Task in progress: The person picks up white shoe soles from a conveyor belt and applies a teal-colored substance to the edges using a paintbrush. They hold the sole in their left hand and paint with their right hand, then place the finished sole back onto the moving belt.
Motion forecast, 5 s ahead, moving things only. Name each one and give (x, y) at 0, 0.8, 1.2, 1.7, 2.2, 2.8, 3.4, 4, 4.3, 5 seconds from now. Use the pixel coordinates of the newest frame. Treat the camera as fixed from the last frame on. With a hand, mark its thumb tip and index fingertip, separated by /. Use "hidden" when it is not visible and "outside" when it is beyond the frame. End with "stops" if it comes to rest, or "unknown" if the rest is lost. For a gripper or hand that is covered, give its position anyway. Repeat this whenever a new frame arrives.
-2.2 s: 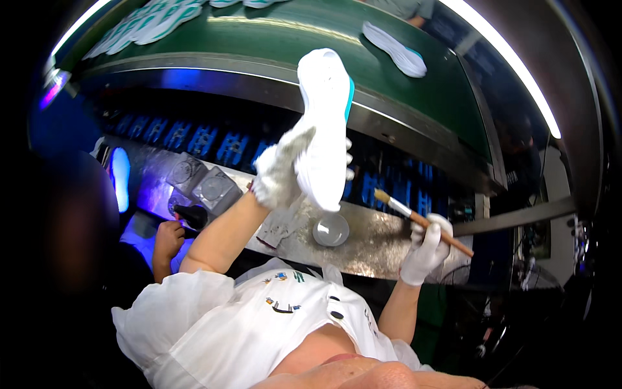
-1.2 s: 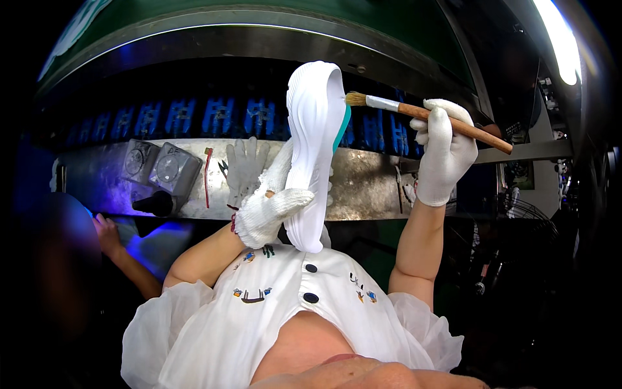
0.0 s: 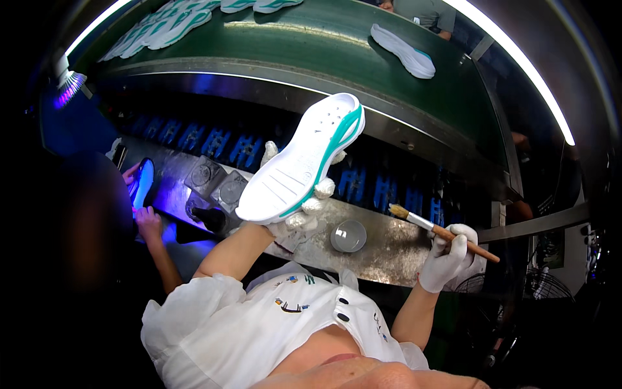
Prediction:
wooden-handled paintbrush: (443, 232) (439, 256) (432, 252) (453, 252) (448, 236) (444, 226) (447, 247) (446, 210) (426, 186) (432, 239)
white and teal shoe sole: (303, 160) (327, 7) (327, 7) (327, 7) hidden hidden hidden hidden hidden hidden
white and teal shoe sole: (402, 52) (405, 51) (365, 64) (395, 110) (384, 181) (371, 182) (349, 156) (357, 157) (375, 178) (323, 2)
left hand: (277, 138)/(348, 152) (431, 84)/(425, 65) (366, 58)/(360, 51) (382, 111)/(399, 107) (377, 235)/(374, 182) (370, 232)/(364, 184) (332, 169)/(356, 158) (320, 146)/(381, 165) (338, 169)/(373, 180) (352, 41)/(359, 42)
right hand: (461, 238)/(456, 229) (450, 254)/(444, 250) (442, 252)/(438, 247) (462, 249)/(456, 244) (457, 232)/(453, 225) (448, 220)/(445, 214) (453, 244)/(455, 236) (426, 233)/(437, 221) (403, 195)/(417, 184) (416, 245)/(425, 239)

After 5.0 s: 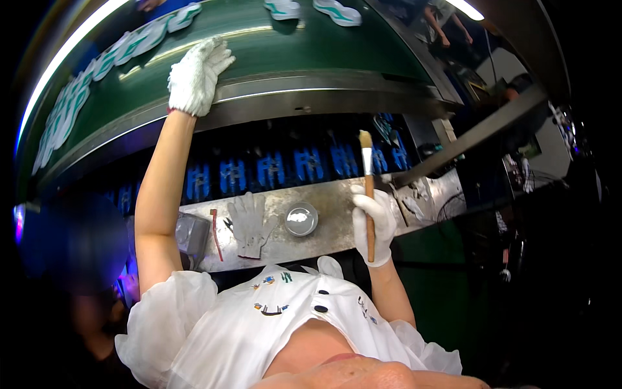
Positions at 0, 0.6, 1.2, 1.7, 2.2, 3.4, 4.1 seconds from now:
wooden-handled paintbrush: (368, 193) (419, 250) (425, 264) (442, 236) (418, 226) (417, 243) (412, 230)
crumpled white rag: (412, 202) (412, 202) (404, 196) (413, 195) (399, 176) (384, 198) (374, 121)
left hand: (207, 43)/(216, 38) (386, 201)/(386, 198) (415, 204)/(418, 197) (399, 189)/(404, 186) (384, 171)/(383, 158) (393, 198)/(384, 192) (377, 133)/(387, 118)
right hand: (356, 205)/(358, 197) (423, 250)/(421, 245) (432, 266)/(426, 260) (446, 246)/(443, 234) (412, 234)/(416, 224) (410, 252)/(418, 242) (404, 234)/(410, 227)

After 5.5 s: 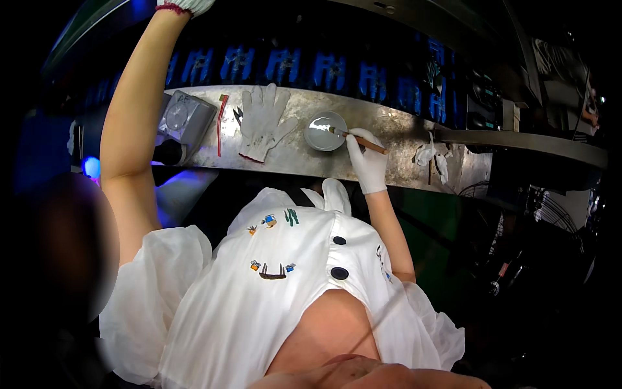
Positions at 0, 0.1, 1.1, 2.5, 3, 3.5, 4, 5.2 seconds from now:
wooden-handled paintbrush: (354, 138) (347, 136) (388, 140) (477, 62) (439, 115) (449, 103) (366, 124) (382, 123)
white and teal shoe sole: hidden hidden outside (323, 96) (310, 93) (315, 97) (261, 97) (281, 102)
left hand: outside outside outside (290, 157)/(322, 114) (266, 125)/(319, 119) (272, 133)/(312, 115) (180, 118)/(273, 98) (247, 152)/(270, 107)
right hand: (354, 138)/(355, 134) (346, 137)/(348, 132) (381, 136)/(384, 129) (489, 59)/(483, 49) (430, 106)/(430, 98) (444, 91)/(445, 80) (361, 121)/(363, 117) (387, 121)/(392, 104)

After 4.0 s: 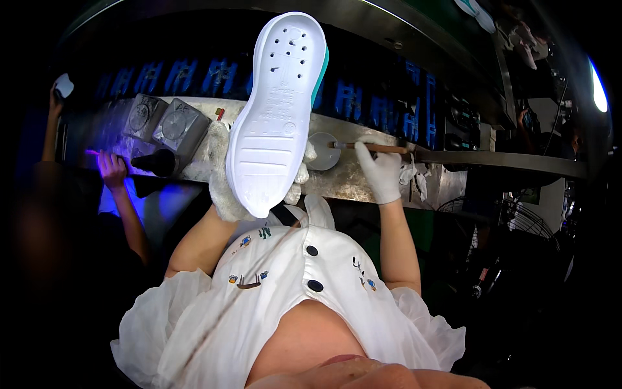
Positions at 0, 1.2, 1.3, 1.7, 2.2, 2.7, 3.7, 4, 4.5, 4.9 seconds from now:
wooden-handled paintbrush: (364, 147) (402, 152) (403, 148) (438, 103) (408, 162) (404, 74) (411, 146) (410, 172) (409, 164) (404, 167)
white and teal shoe sole: (279, 115) (301, 123) (297, 123) (298, 132) (277, 123) (300, 124) hidden hidden hidden hidden
left hand: (206, 126)/(295, 118) (283, 169)/(290, 127) (276, 171)/(288, 129) (258, 182)/(285, 146) (220, 124)/(296, 126) (264, 111)/(337, 134) outside outside outside outside
right hand: (361, 143)/(362, 140) (407, 151)/(411, 137) (405, 142)/(410, 131) (441, 99)/(442, 90) (419, 160)/(421, 146) (381, 74)/(402, 52) (396, 155)/(411, 140) (410, 178)/(411, 162) (408, 167)/(407, 150) (402, 169)/(401, 153)

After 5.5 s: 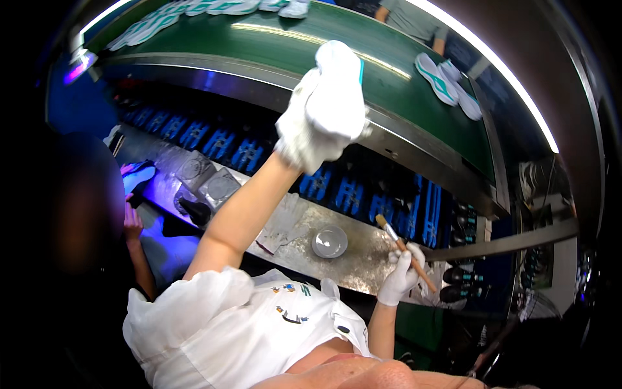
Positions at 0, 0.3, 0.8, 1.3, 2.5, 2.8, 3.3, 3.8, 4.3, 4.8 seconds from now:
wooden-handled paintbrush: (405, 252) (426, 238) (428, 230) (435, 225) (421, 232) (424, 248) (420, 261) (406, 255) (409, 262) (432, 251)
white and teal shoe sole: (337, 90) (346, 195) (346, 216) (342, 222) (323, 88) (315, 11) stops
white and teal shoe sole: (436, 79) (436, 79) (436, 79) (436, 79) (436, 79) (436, 79) (422, 82) (362, 65) (330, 59) (364, 187)
left hand: (312, 75)/(349, 79) (330, 205)/(347, 201) (330, 248)/(336, 215) (319, 243)/(335, 225) (296, 64)/(349, 77) (388, 47)/(387, 45) (403, 100)/(404, 85) (373, 97)/(364, 86) (304, 45)/(345, 54) (347, 203)/(361, 193)
right hand: (407, 253)/(410, 245) (430, 239)/(433, 230) (423, 224)/(427, 216) (434, 220)/(437, 212) (404, 252)/(420, 229) (417, 258)/(427, 240) (417, 268)/(425, 252) (403, 260)/(408, 244) (412, 264)/(413, 250) (436, 249)/(436, 240)

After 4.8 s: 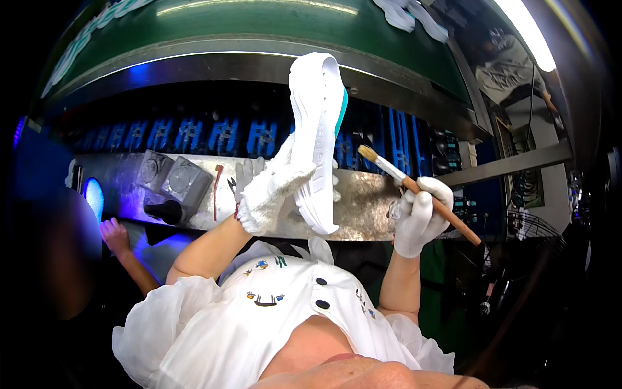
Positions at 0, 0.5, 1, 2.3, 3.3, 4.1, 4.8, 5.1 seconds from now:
wooden-handled paintbrush: (419, 193) (408, 187) (424, 156) (414, 216) (329, 208) (379, 206) (386, 181) (388, 167)
white and teal shoe sole: (317, 141) (321, 166) (321, 178) outside hidden hidden hidden hidden
white and teal shoe sole: (395, 13) (395, 13) (395, 13) (395, 13) hidden (277, 111) (291, 148) (290, 145)
left hand: (306, 161)/(324, 142) (323, 214)/(316, 161) (320, 232)/(318, 173) (350, 3)/outside (297, 67)/(295, 47) (283, 137)/(277, 102) (299, 205)/(289, 145) (303, 199)/(290, 148)
right hand: (423, 191)/(421, 179) (399, 180)/(402, 170) (420, 146)/(418, 138) (415, 214)/(412, 209) (325, 208)/(326, 202) (368, 200)/(368, 195) (380, 174)/(382, 165) (377, 158)/(379, 148)

